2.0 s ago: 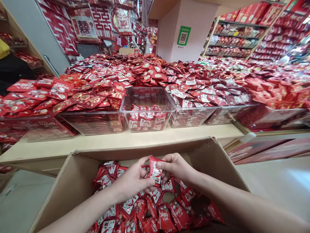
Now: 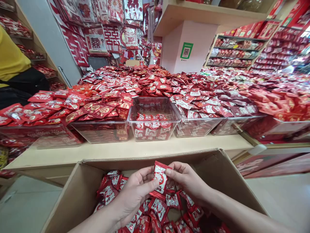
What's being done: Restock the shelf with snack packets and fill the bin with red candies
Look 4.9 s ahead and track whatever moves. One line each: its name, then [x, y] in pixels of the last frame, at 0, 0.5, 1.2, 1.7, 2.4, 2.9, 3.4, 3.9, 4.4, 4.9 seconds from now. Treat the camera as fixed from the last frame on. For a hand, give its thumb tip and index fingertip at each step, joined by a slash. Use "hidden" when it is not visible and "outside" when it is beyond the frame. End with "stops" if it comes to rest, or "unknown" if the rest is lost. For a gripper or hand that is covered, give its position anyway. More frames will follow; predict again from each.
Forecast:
red and white candy packet: [160, 179] [164, 181] [167, 173] [168, 174] [169, 173] [169, 173] [168, 175] [167, 175] [167, 173] [164, 156]
left hand: [160, 181]/[163, 168] [159, 179]/[158, 168] [140, 128]/[144, 126] [140, 132]/[145, 130] [142, 123]/[143, 120] [143, 126]/[144, 126] [164, 122]/[162, 123] [163, 128]/[165, 128] [170, 115]/[171, 113] [159, 163]/[155, 144]
right hand: [167, 170]/[167, 175] [165, 189]/[165, 177] [168, 179]/[169, 172] [168, 177]/[169, 172] [169, 175]/[169, 170] [168, 176]/[170, 172] [168, 178]/[169, 172] [167, 179]/[168, 172] [168, 177]/[168, 169] [168, 156]/[166, 145]

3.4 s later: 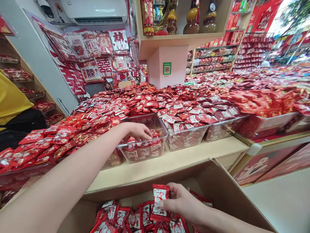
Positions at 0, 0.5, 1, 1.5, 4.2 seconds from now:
red and white candy packet: [160, 201] [160, 202] [160, 199] [149, 182] hidden
left hand: [152, 141]/[152, 141] [152, 148]/[155, 146] [156, 134]/[159, 130] [143, 193]/[142, 169] outside
right hand: [160, 206]/[162, 197] [159, 207]/[162, 197] [160, 205]/[161, 194] [150, 183]/[152, 169] outside

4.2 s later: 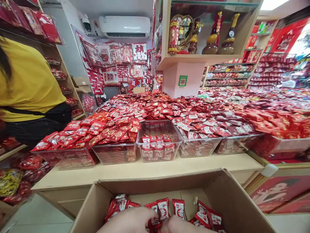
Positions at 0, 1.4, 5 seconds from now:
left hand: outside/[157, 228] [162, 197]/[159, 173] unknown
right hand: outside [168, 200]/[166, 189] [159, 208]/[160, 213]

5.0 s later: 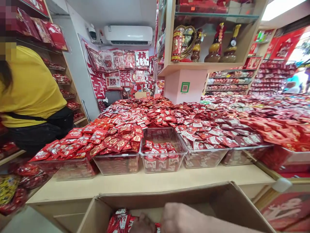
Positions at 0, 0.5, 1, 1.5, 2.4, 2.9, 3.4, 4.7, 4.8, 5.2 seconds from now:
red and white candy packet: hidden [167, 221] [172, 221] [178, 199] [187, 179] [165, 136] [158, 149] [163, 129] [165, 131] [164, 135]
right hand: [166, 232]/outside [173, 221]/[172, 219] [176, 220]/[177, 215] [182, 206]/[177, 197] [192, 182]/[186, 168] [165, 138]/[165, 129] [161, 149]/[158, 146] [165, 125]/[164, 127] [166, 127]/[164, 129] [164, 136]/[164, 129]

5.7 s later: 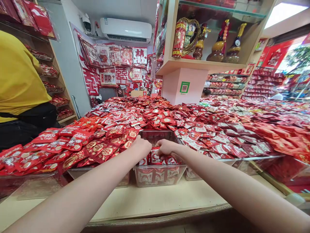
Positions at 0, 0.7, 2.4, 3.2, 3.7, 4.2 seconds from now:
red and white candy packet: [155, 155] [158, 147] hidden hidden hidden hidden
left hand: [151, 152]/[146, 152] [154, 152]/[158, 137] outside outside outside/[185, 230] outside
right hand: [156, 155]/[155, 150] [161, 148]/[163, 145] outside unknown

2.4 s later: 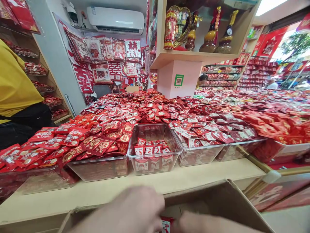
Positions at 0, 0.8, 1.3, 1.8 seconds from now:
left hand: [160, 215]/[158, 218] outside outside/[176, 205] [177, 227]/[177, 208]

